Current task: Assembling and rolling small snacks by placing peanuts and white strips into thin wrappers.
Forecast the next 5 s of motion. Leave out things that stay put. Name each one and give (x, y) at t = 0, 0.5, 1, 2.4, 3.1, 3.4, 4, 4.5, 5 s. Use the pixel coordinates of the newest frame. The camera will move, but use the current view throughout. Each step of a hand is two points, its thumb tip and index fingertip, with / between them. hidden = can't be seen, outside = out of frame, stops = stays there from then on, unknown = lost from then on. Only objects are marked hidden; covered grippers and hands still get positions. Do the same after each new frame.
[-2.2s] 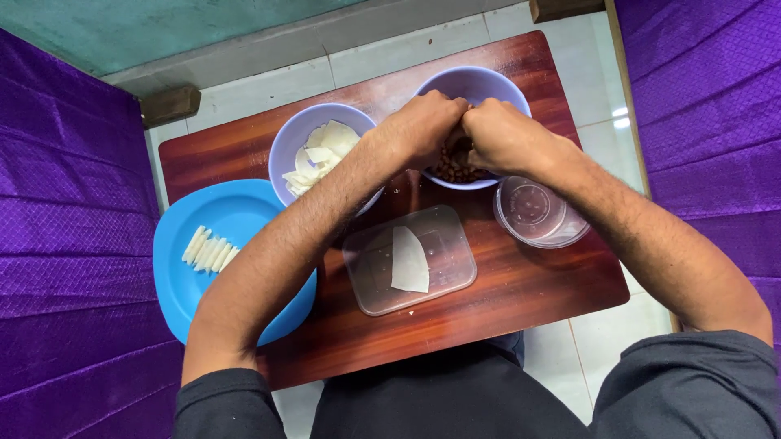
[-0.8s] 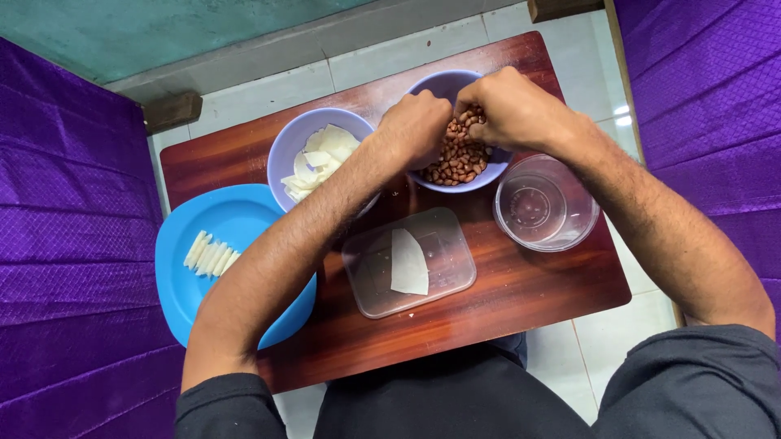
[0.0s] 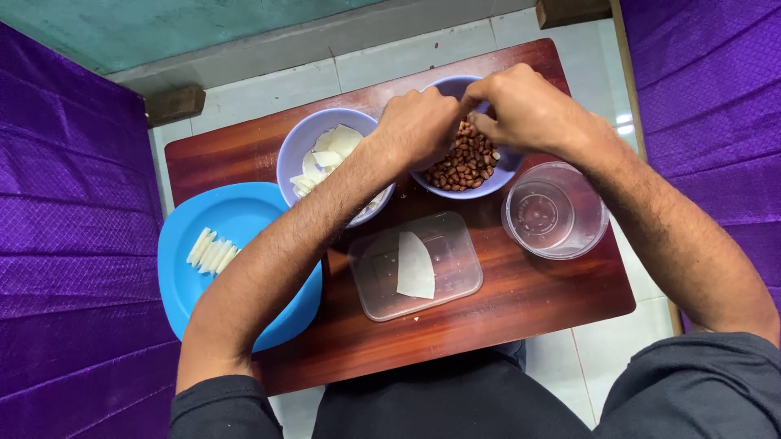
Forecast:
white wrapper slice: (415, 267) (415, 267) (415, 267) (415, 267) (414, 258) (410, 254) stops
pinch of peanuts: hidden hidden hidden (430, 174) (416, 284) (412, 286) hidden hidden hidden
left hand: (447, 126)/(445, 119) (449, 142)/(449, 128) (444, 148)/(449, 135) (433, 184)/(428, 182) (409, 296)/(410, 293) (408, 291)/(405, 289) (407, 290)/(405, 288) (406, 287)/(405, 287) (409, 295)/(403, 293)
right hand: (476, 119)/(462, 110) (478, 98)/(463, 101) (489, 134)/(484, 140) (435, 184)/(434, 166) (425, 285)/(416, 279) (420, 285)/(412, 281) (420, 289)/(418, 283) stops

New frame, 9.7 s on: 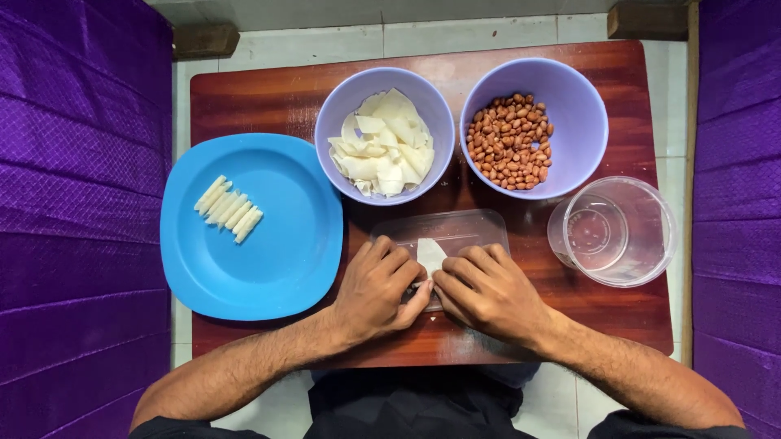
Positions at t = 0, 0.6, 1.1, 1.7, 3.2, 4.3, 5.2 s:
white wrapper slice: (430, 259) (432, 257) (434, 259) (436, 259) (439, 261) (436, 267) (408, 267)
left hand: (431, 280)/(418, 280) (430, 284)/(425, 282) (429, 283)/(423, 279) (428, 277)/(422, 275) (431, 271)/(431, 265) (432, 271)/(430, 268) (399, 267)/(402, 263)
right hand: (438, 284)/(441, 278) (437, 281)/(442, 278) (437, 282)/(438, 278) (438, 278)/(441, 276) (447, 271)/(446, 269) (453, 271)/(442, 250) (408, 268)/(401, 267)

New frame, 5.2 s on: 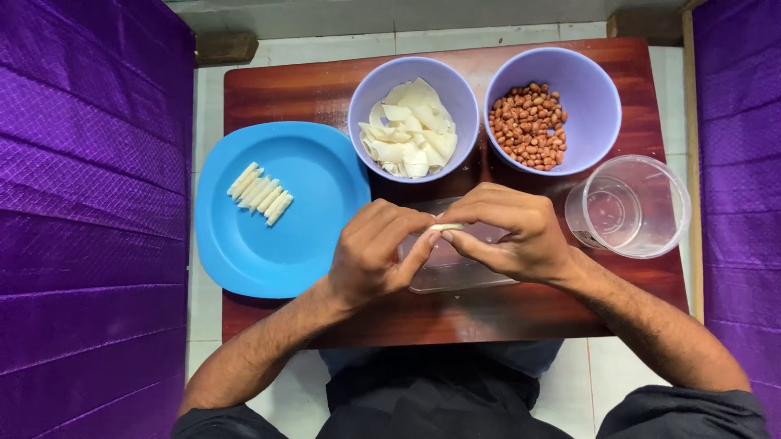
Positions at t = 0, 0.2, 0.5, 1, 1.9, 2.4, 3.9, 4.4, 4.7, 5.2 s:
white wrapper slice: (445, 228) (440, 220) (444, 218) (442, 221) (449, 218) (448, 213) (431, 220) stops
left hand: (436, 229)/(439, 226) (427, 223)/(431, 224) (434, 225)/(434, 218) (433, 227)/(435, 224) (433, 224)/(435, 219) (439, 224)/(435, 220) (437, 230)/(432, 211) (435, 231)/(427, 200) (437, 230)/(431, 201) (438, 232)/(437, 206)
right hand: (446, 229)/(440, 227) (435, 224)/(430, 218) (444, 220)/(439, 215) (444, 229)/(440, 221) (448, 224)/(445, 220) (447, 223)/(442, 218) (445, 224)/(440, 211) (442, 221)/(439, 208) (439, 219)/(435, 209) (443, 221)/(445, 203)

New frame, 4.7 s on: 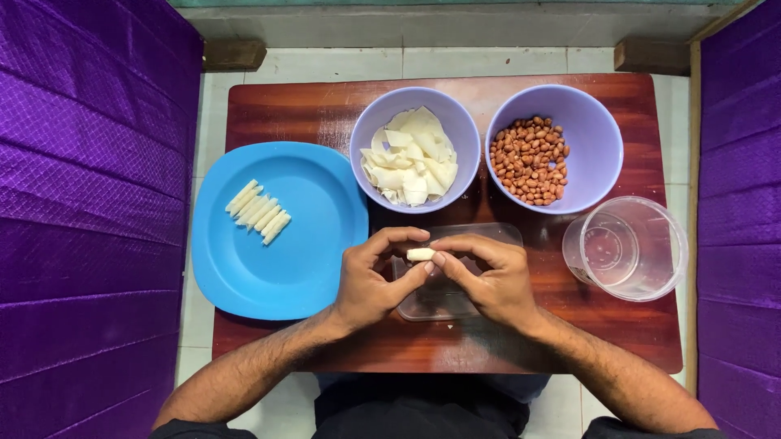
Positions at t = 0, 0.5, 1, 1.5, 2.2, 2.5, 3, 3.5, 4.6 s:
white wrapper slice: (421, 254) (426, 253) (422, 257) (374, 296) (296, 261) (283, 251) (266, 237) (268, 237) (260, 231)
left hand: (432, 265)/(427, 236) (432, 269)/(432, 242) (425, 261)/(426, 257) (374, 299)/(371, 294) (299, 264)/(293, 268) (287, 256)/(277, 262) (268, 246)/(259, 251) (271, 248)/(258, 248) (374, 197)/(363, 173)
right hand: (434, 254)/(431, 244) (438, 256)/(441, 238) (437, 256)/(438, 248) (389, 291)/(383, 286) (314, 258)/(308, 258) (309, 245)/(302, 240) (295, 229)/(290, 226) (297, 230)/(291, 226) (417, 181)/(411, 167)

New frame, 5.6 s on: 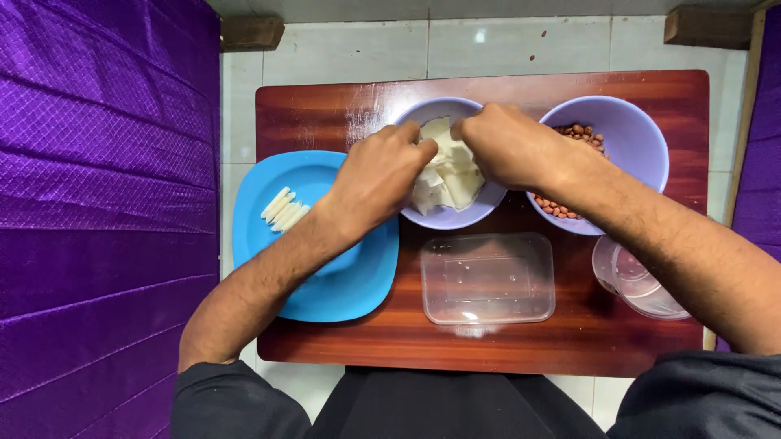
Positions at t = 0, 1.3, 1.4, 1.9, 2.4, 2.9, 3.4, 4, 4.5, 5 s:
white wrapper slice: hidden hidden (456, 149) (492, 183) (487, 181) (437, 165) hidden hidden hidden hidden
white wrapper slice: hidden hidden hidden (355, 218) (355, 212) (355, 208) (355, 204) (335, 208) (399, 185) (456, 199)
left hand: (412, 157)/(426, 155) (402, 154)/(413, 151) (402, 157)/(426, 138) (492, 204)/(493, 182) (475, 198)/(461, 196) (428, 177)/(411, 178) (348, 215)/(352, 187) (341, 204)/(344, 200) (402, 191)/(401, 178) (438, 191)/(439, 186)
right hand: (480, 161)/(476, 152) (471, 159)/(458, 150) (471, 156)/(461, 154) (488, 200)/(500, 192) (478, 201)/(477, 183) (447, 164)/(457, 162) (381, 201)/(381, 193) (355, 184)/(360, 189) (420, 163)/(396, 134) (468, 168)/(447, 161)

